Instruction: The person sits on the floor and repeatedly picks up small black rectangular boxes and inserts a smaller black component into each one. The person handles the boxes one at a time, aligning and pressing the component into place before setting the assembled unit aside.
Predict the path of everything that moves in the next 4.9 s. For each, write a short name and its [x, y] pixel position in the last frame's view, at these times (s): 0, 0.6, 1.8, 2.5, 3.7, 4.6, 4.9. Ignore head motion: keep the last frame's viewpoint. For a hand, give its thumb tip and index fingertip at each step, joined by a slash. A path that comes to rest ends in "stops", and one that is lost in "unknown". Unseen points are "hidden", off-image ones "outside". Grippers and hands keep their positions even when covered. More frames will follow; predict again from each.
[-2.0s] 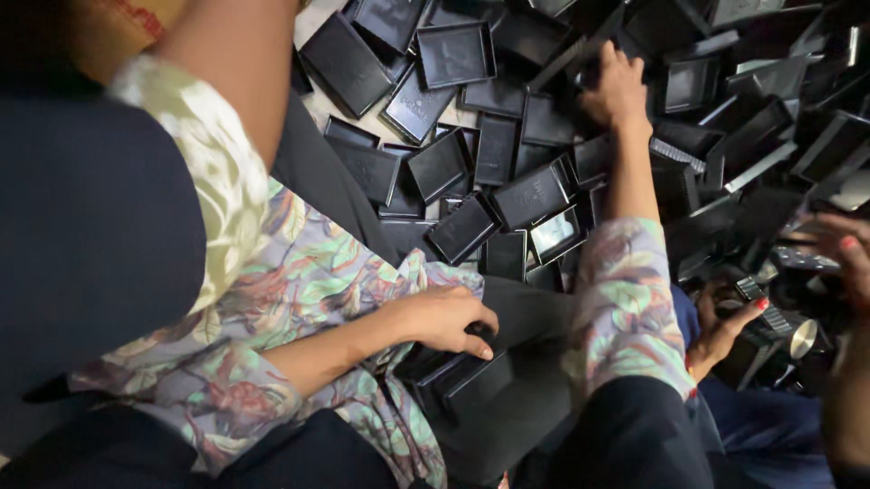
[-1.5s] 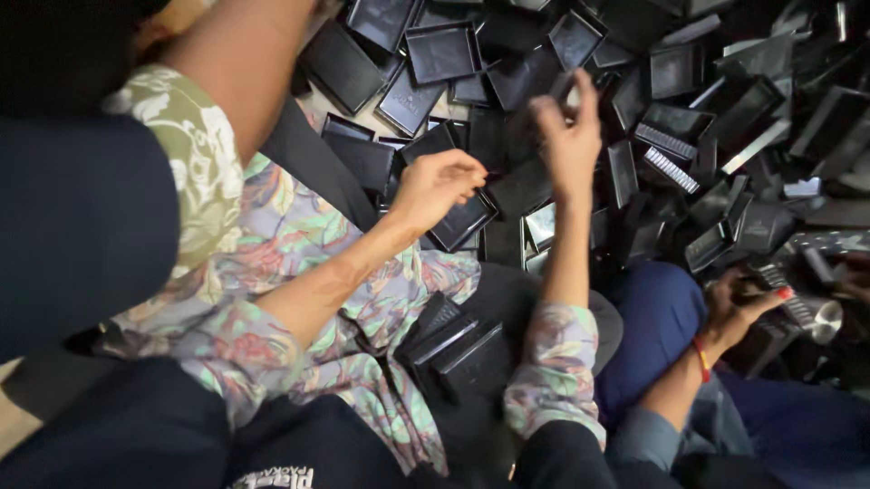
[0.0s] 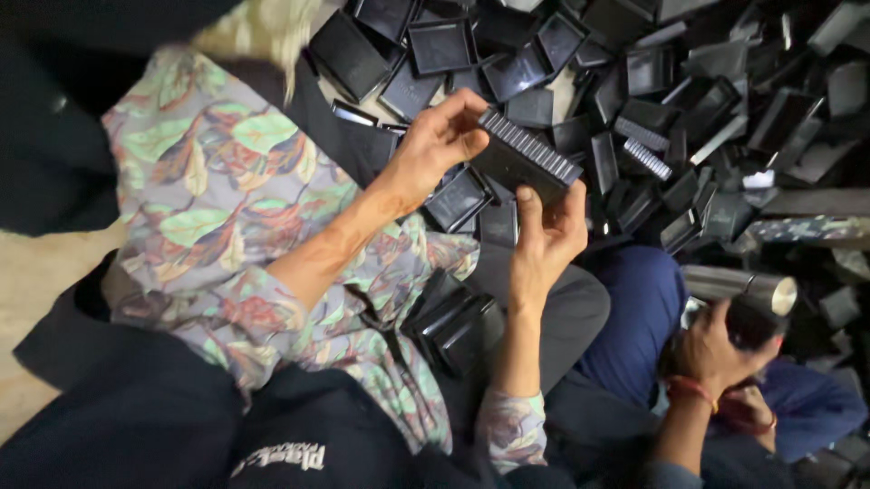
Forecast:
black box with ribbed edge: [525, 156] [484, 342] hidden hidden hidden hidden hidden
black rectangular box: hidden hidden hidden [470, 161] [462, 209] [448, 177] [437, 139]
black tray insert: hidden hidden hidden hidden outside [479, 132] [454, 133]
left hand: [493, 137]/[496, 120] [485, 324]/[476, 273] unknown
right hand: [528, 184]/[548, 168] [510, 336]/[511, 322] [494, 278]/[492, 265] [491, 154]/[504, 130] outside [470, 168]/[493, 137] [443, 141]/[465, 101]

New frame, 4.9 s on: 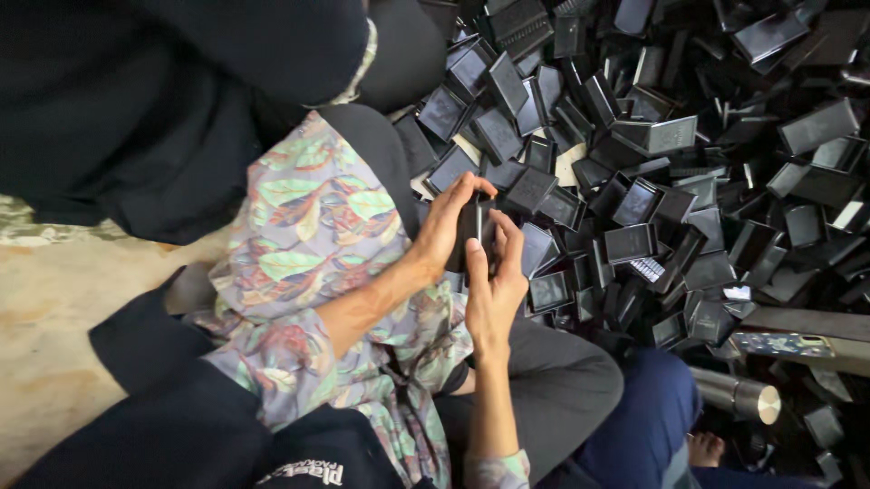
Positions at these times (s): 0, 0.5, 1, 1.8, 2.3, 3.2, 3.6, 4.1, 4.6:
black rectangular box: [470, 236] [482, 233] [472, 237] [458, 316] [449, 366] stops
black box with ribbed edge: hidden hidden hidden hidden [532, 133] [475, 210] [470, 216] [480, 192] [524, 241]
left hand: [462, 174]/[487, 195] [477, 184]/[496, 199] [469, 184]/[487, 206] [504, 356]/[484, 342] [500, 207]/[481, 178] [466, 182]/[477, 183] [464, 173]/[487, 185] [464, 180]/[482, 186] [506, 217]/[503, 209]
right hand: [479, 240]/[500, 211] [490, 237]/[502, 215] [453, 261]/[479, 224] [548, 157]/[557, 137] [549, 136]/[543, 137] [499, 206]/[507, 196] [498, 214]/[511, 200] [473, 204]/[477, 196] [524, 258]/[538, 248]

